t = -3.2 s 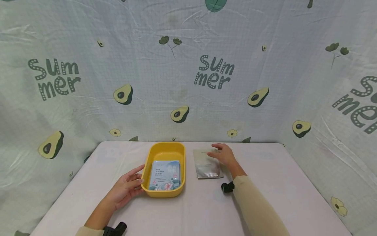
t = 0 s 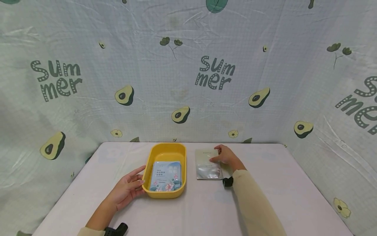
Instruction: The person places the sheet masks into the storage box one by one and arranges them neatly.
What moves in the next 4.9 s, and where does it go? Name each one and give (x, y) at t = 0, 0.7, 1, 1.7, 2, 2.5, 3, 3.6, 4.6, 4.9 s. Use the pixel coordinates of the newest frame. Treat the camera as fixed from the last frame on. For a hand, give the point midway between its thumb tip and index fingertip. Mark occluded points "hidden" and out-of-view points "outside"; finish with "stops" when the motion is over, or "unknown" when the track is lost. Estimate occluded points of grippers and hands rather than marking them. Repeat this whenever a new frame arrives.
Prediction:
cream and silver sheet mask packet: (209, 165) (208, 165) (208, 165) (208, 166) (209, 168) (208, 170) (209, 171) (208, 176) (201, 179) (197, 178)
right hand: (210, 155) (210, 154) (211, 154) (212, 154) (211, 156) (212, 156) (213, 157) (213, 161) (206, 164) (202, 162)

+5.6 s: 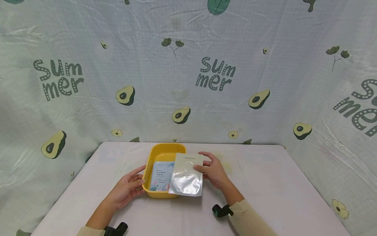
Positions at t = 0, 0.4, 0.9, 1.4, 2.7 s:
cream and silver sheet mask packet: (187, 174) (183, 173) (178, 171) (174, 171) (168, 172)
right hand: (194, 159) (190, 157) (185, 155) (181, 154) (175, 156)

